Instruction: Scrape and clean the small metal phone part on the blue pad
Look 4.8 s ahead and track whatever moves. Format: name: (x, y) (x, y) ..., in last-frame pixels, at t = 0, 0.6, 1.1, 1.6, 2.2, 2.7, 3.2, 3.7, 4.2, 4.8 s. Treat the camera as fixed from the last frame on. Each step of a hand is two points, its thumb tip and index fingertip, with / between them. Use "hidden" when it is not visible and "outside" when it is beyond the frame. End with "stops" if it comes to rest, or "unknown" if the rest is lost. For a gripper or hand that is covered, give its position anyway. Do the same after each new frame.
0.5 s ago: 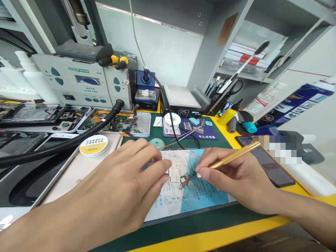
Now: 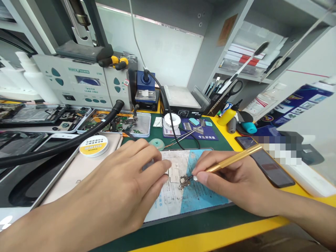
right hand: (193, 174)/(195, 181) (193, 176)/(193, 181) (193, 174)/(193, 180) (193, 172)/(195, 179) (193, 172)/(198, 176) (196, 167)/(200, 175) (196, 167)/(200, 175) (196, 168)/(200, 176) (196, 172)/(197, 179) (195, 175)/(195, 179)

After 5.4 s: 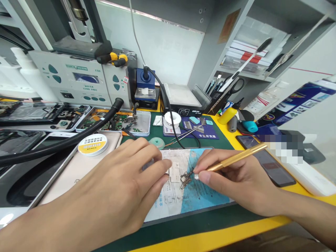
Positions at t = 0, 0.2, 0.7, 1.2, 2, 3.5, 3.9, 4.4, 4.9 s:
right hand: (194, 174)/(195, 178) (194, 173)/(196, 180) (195, 172)/(196, 179) (194, 169)/(198, 175) (198, 166)/(201, 173) (195, 173)/(197, 179) (195, 173)/(194, 178) (194, 170)/(197, 177) (196, 168)/(199, 176)

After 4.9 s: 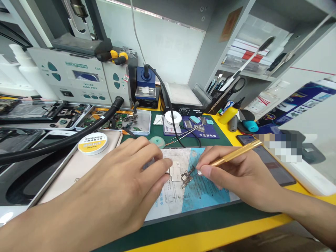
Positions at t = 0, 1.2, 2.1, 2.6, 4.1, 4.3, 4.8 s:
right hand: (197, 168)/(200, 175) (196, 165)/(205, 175) (194, 165)/(203, 172) (193, 164)/(202, 173) (191, 175)/(198, 178) stops

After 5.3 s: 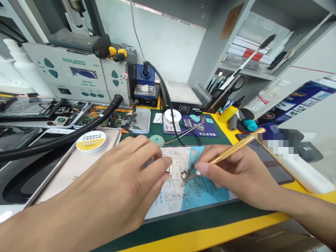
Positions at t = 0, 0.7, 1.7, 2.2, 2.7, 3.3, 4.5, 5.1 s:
gold-handled precision knife: (225, 154) (226, 152) (227, 151) (227, 151) (228, 151) (226, 152) (219, 155) (216, 145)
left hand: (165, 172)/(169, 171) (166, 172)/(169, 171) (165, 173)/(170, 171) (165, 172)/(169, 171) (167, 174)/(169, 169) (163, 175)/(168, 172) (162, 171)/(175, 165) (167, 173)/(175, 161)
right hand: (191, 170)/(201, 175) (193, 165)/(204, 173) (195, 160)/(205, 172) (196, 157)/(205, 170) (197, 159)/(205, 170) (195, 164)/(203, 169) (199, 171)/(202, 179) (199, 154)/(203, 164)

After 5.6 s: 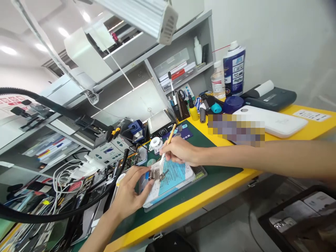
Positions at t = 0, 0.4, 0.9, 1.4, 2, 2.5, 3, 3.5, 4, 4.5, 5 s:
gold-handled precision knife: (168, 143) (172, 136) (171, 137) (167, 142) (169, 140) (173, 143) (170, 144) (169, 148) (168, 149) (166, 155) (165, 154)
left hand: (153, 180)/(152, 170) (151, 179)/(150, 170) (151, 156)/(151, 154) (136, 153)/(140, 154) (126, 151)/(131, 169) (129, 151)/(135, 156) (129, 150)/(133, 146) (131, 149)/(137, 147) (134, 152)/(141, 151) (127, 161)/(138, 162) (137, 162)/(147, 160)
right hand: (154, 150)/(156, 152) (161, 138)/(162, 139) (160, 144)/(161, 144) (159, 151)/(165, 154) (159, 151)/(167, 155) (161, 148)/(170, 157) (159, 149)/(167, 156) (157, 151)/(165, 161) (156, 153)/(169, 163) (153, 161)/(170, 170) (152, 161)/(168, 168)

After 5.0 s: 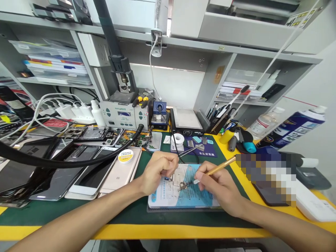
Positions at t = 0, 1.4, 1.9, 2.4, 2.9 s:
left hand: (177, 160)/(183, 163) (186, 160)/(186, 168) (186, 160)/(184, 170) (187, 159)/(176, 175) (178, 170)/(167, 175)
right hand: (195, 170)/(201, 185) (191, 171)/(195, 180) stops

